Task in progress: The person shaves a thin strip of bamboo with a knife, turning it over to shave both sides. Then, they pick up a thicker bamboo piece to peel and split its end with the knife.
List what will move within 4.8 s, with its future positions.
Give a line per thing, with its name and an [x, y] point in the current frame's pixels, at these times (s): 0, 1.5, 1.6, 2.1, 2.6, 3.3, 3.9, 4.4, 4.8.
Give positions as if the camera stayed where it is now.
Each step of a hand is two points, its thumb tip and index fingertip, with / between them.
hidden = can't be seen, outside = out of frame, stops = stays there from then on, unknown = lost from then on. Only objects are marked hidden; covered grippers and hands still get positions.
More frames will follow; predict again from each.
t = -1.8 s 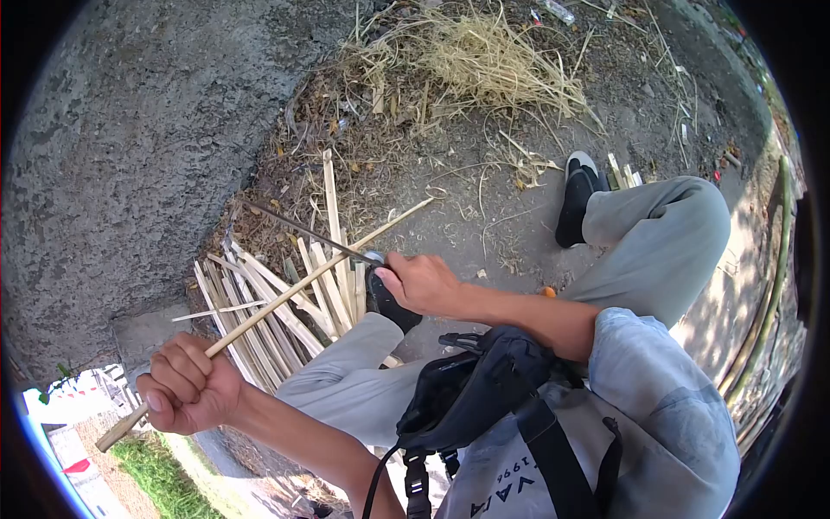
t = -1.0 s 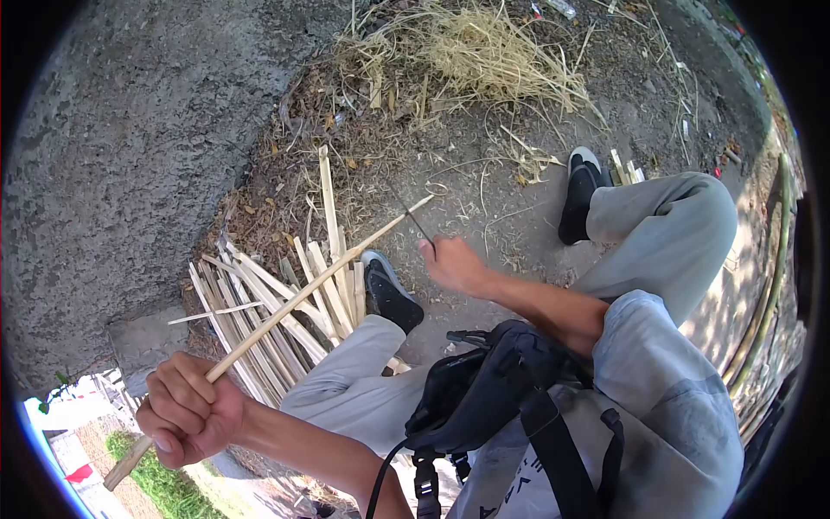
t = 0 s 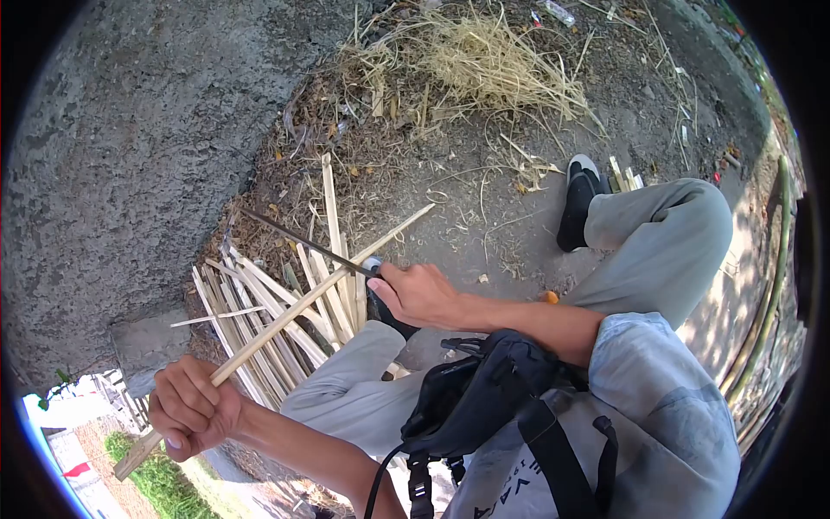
knife: [329, 254] [387, 242] [438, 224] [442, 226] [438, 219] [358, 255] [415, 241] [398, 247] [374, 164]
pale shaved bamboo strip: [306, 300] [310, 274] [308, 278] [303, 283] [299, 288] [304, 282] [294, 289] [268, 321] [244, 387]
left hand: [177, 439]/[191, 440] [136, 384]/[165, 404] [137, 388]/[167, 406] unknown
right hand: [377, 283]/[391, 281] [408, 263]/[419, 264] [439, 250]/[450, 255] [442, 241]/[453, 255] [447, 240]/[459, 256] [399, 267]/[414, 276] [431, 257]/[443, 265] [425, 263]/[438, 269] [425, 208]/[445, 235]

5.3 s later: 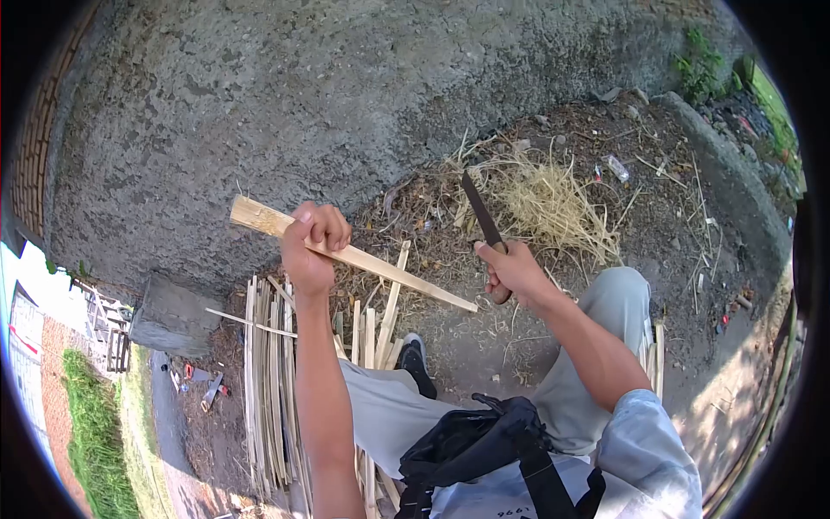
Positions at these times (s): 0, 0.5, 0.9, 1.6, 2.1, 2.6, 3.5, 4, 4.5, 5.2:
knife: [485, 223] [471, 184] [455, 179] [464, 180] [470, 177] [466, 177] [481, 178] stops
pale shaved bamboo strip: [376, 266] [417, 219] [426, 206] [429, 201] [436, 196] [434, 200] [445, 192] [453, 189] [443, 186] [451, 190]
left hand: [306, 211]/[312, 242] [404, 160]/[437, 203] [404, 165]/[419, 130] [362, 108]/[359, 106] [366, 96]/[369, 102] [348, 117]/[364, 124] [419, 88]/[408, 59] [403, 76]/[419, 62] [373, 54]/[384, 44] [392, 210]/[386, 213]
right hand: [480, 246]/[492, 267] [454, 259]/[475, 240] [445, 259]/[470, 247] [446, 250]/[471, 242] [448, 244]/[473, 238] [445, 241]/[472, 240] [453, 237]/[481, 237] [456, 233]/[483, 233] stops

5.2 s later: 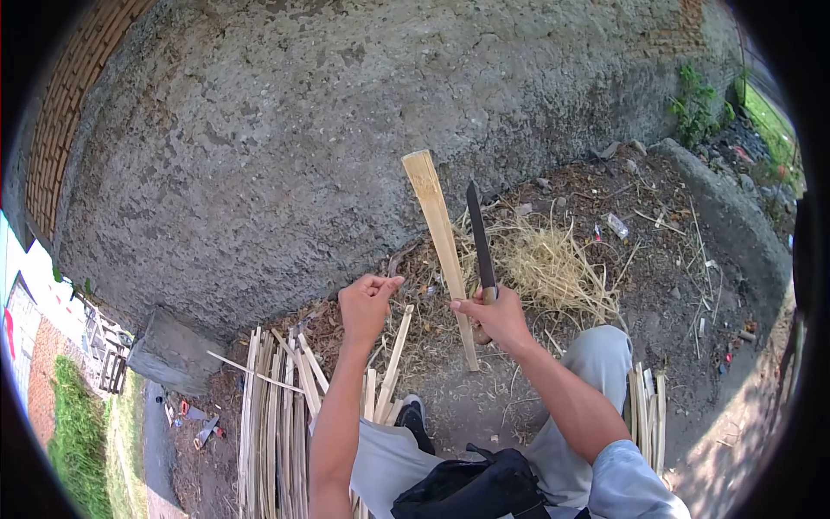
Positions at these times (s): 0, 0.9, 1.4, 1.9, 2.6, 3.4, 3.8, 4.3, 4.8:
knife: [482, 252] [516, 243] [529, 226] [644, 256] [620, 267] [610, 270] [610, 262] [627, 266] [623, 271]
pale shaved bamboo strip: [450, 263] [499, 275] [511, 286] [539, 257] [517, 255] [466, 291] [461, 292] [516, 259] [480, 296]
left hand: [395, 281]/[389, 283] [403, 344]/[399, 334] [394, 344]/[391, 341] [373, 352]/[362, 355] [346, 320]/[330, 314] [350, 322]/[355, 321] [349, 324]/[355, 324] [334, 341]/[330, 336] [350, 331]/[338, 316]
right hand: [457, 306]/[481, 304] [487, 286]/[503, 289] [504, 278]/[514, 284] [616, 238]/[615, 236] [627, 246]/[623, 251] [612, 248]/[608, 248] [614, 246]/[608, 243] [632, 247]/[628, 245] [626, 247]/[623, 246]

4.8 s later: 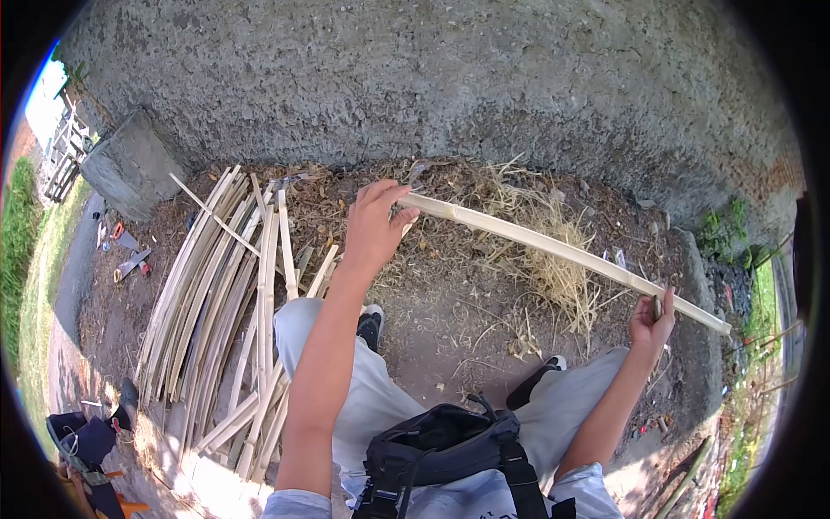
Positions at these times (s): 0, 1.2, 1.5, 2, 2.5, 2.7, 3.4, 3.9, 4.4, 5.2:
knife: [658, 305] [656, 305] [656, 306] [665, 310] [615, 488] hidden hidden hidden [649, 470] [607, 285]
pale shaved bamboo strip: [568, 252] [562, 262] [564, 262] [576, 272] [627, 430] [613, 470] hidden hidden hidden hidden
left hand: [413, 212]/[407, 188] [386, 199]/[392, 202] [384, 194]/[388, 198] [329, 171]/[336, 179] [239, 300]/[239, 297] [282, 403]/[281, 403] [317, 458]/[318, 458] [321, 454]/[324, 453] [335, 463]/[337, 466] [323, 487]/[320, 488]
right hand: [671, 290]/[667, 287] [668, 288]/[663, 286] [668, 287]/[663, 286] [678, 301]/[673, 301] [618, 492]/[616, 490] [580, 516]/[576, 514] outside [555, 509]/[550, 512] [638, 449]/[632, 452] [615, 274]/[611, 274]

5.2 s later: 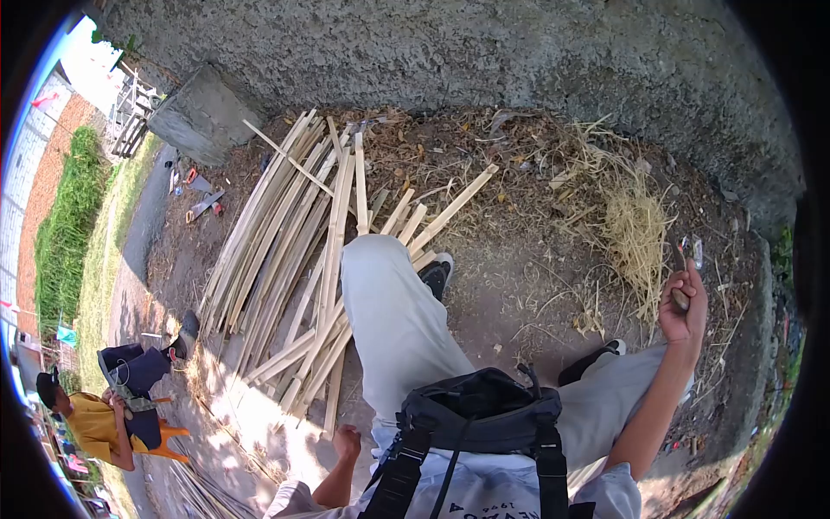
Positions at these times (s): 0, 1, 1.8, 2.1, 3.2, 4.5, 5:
knife: [682, 275] [697, 296] stops
left hand: [358, 431]/[355, 431] [320, 361]/[308, 346] [314, 372]/[303, 356] [311, 376]/[302, 369] [302, 379]/[298, 382] stops
right hand: [692, 264]/[688, 263] [703, 279]/[701, 285] stops

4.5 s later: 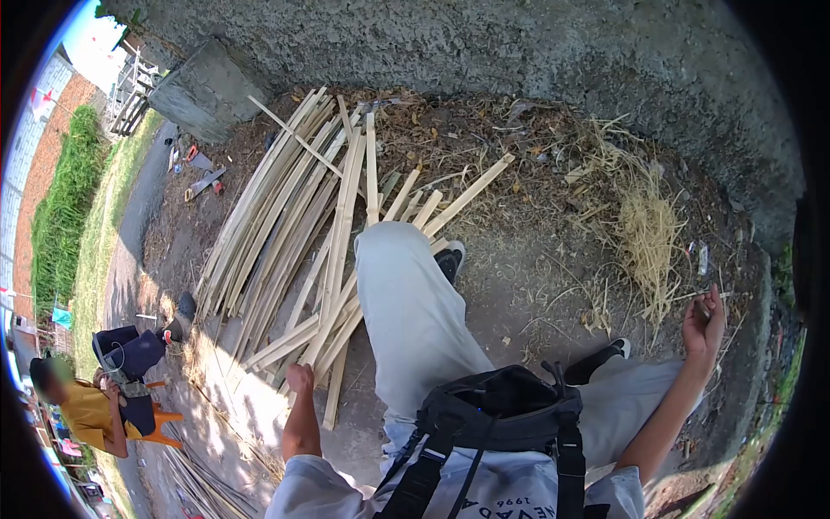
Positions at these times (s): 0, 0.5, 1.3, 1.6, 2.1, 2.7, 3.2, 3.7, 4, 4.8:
knife: [707, 304] [707, 304] [705, 305] [702, 303] [703, 305] [704, 303] [704, 303] [704, 304] [701, 302] [686, 283]
green-skinned bamboo strip: [350, 284] [350, 282] [349, 285] [346, 289] [346, 288] [346, 289] [347, 290] [347, 291] [341, 288] [488, 34]
left hand: [306, 367]/[300, 368] [303, 362]/[302, 364] [315, 369]/[304, 364] [307, 369]/[295, 361] [308, 368]/[295, 360] [307, 366]/[303, 360] [305, 367]/[309, 361] [318, 373]/[308, 368] [303, 374]/[299, 371] [344, 170]/[347, 157]
right hand: [715, 288]/[713, 293] [715, 289]/[714, 294] [713, 285]/[712, 294] [712, 285]/[711, 294] [713, 285]/[711, 295] [713, 285]/[712, 294] [711, 284]/[711, 292] [712, 284]/[710, 294] [711, 283]/[710, 291] [699, 259]/[696, 269]

